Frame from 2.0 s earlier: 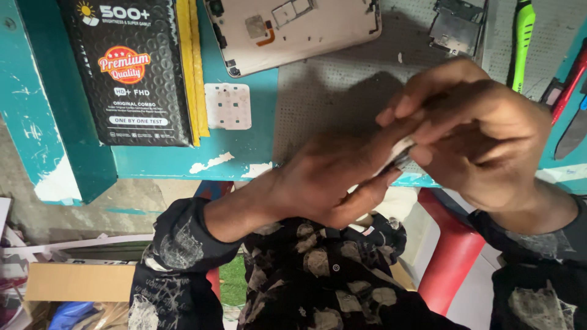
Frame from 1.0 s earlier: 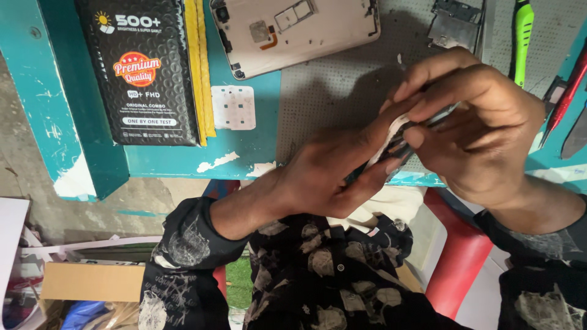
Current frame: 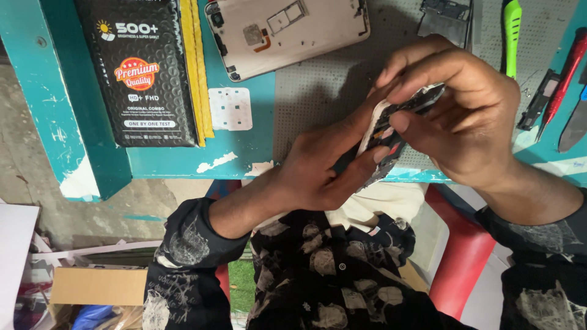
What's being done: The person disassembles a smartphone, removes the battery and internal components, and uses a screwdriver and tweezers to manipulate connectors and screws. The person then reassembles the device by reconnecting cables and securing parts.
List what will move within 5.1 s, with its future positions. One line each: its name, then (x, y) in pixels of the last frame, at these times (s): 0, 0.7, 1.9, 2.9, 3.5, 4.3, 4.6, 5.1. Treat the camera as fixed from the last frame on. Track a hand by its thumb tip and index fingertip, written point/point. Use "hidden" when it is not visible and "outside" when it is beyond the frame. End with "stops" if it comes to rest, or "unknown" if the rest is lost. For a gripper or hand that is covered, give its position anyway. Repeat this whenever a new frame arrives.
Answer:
opened white smartphone with exposed battery: (389, 135) (388, 134) (386, 135) (390, 135) (370, 100) (395, 140) (387, 136) (370, 139)
left hand: (379, 151)/(376, 90) (374, 140)/(373, 80) (380, 143)/(376, 84) (384, 152)/(390, 86) (345, 105)/(357, 68) (357, 148)/(373, 114) (352, 133)/(366, 114) (351, 104)/(357, 86)
right hand: (390, 115)/(402, 92) (405, 107)/(396, 86) (396, 113)/(404, 81) (395, 118)/(419, 87) (388, 105)/(379, 72) (406, 136)/(416, 108) (405, 130)/(410, 84) (390, 136)/(381, 85)

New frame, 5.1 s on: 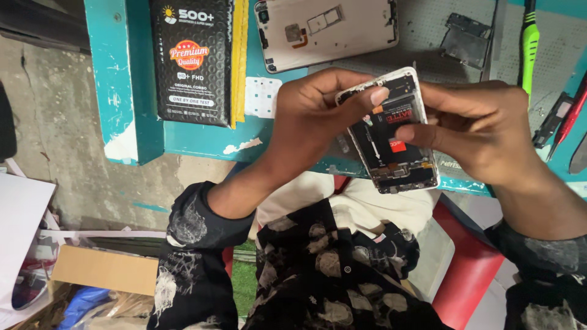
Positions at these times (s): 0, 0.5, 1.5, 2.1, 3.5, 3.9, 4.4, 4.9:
opened white smartphone with exposed battery: (390, 133) (398, 141) (427, 100) (421, 91) (416, 105) (398, 109) stops
left hand: (376, 98)/(382, 85) (370, 91)/(363, 94) (396, 157)/(411, 135) (399, 154)/(411, 128) (400, 156)/(414, 132) (382, 132)/(399, 126) (389, 137)/(407, 127) (383, 138)/(403, 125)
right hand: (407, 133)/(402, 86) (410, 125)/(398, 89) (478, 60)/(477, 19) (468, 65)/outside (428, 97)/(434, 64) (422, 101)/(413, 63) (428, 94)/(411, 62) (427, 99)/(411, 70)

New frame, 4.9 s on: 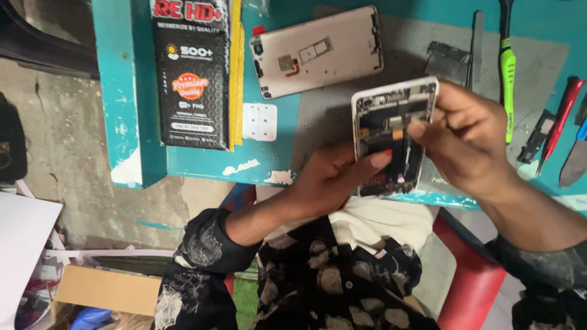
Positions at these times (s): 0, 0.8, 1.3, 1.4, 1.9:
opened white smartphone with exposed battery: (392, 139) (391, 158) (391, 155) (392, 156) (389, 152)
left hand: (377, 164)/(396, 152) (364, 148)/(381, 126) (358, 147)/(379, 128) stops
right hand: (416, 129)/(401, 102) (390, 139)/(392, 106) (378, 143)/(376, 125) (378, 139)/(375, 123) (376, 131)/(374, 121)

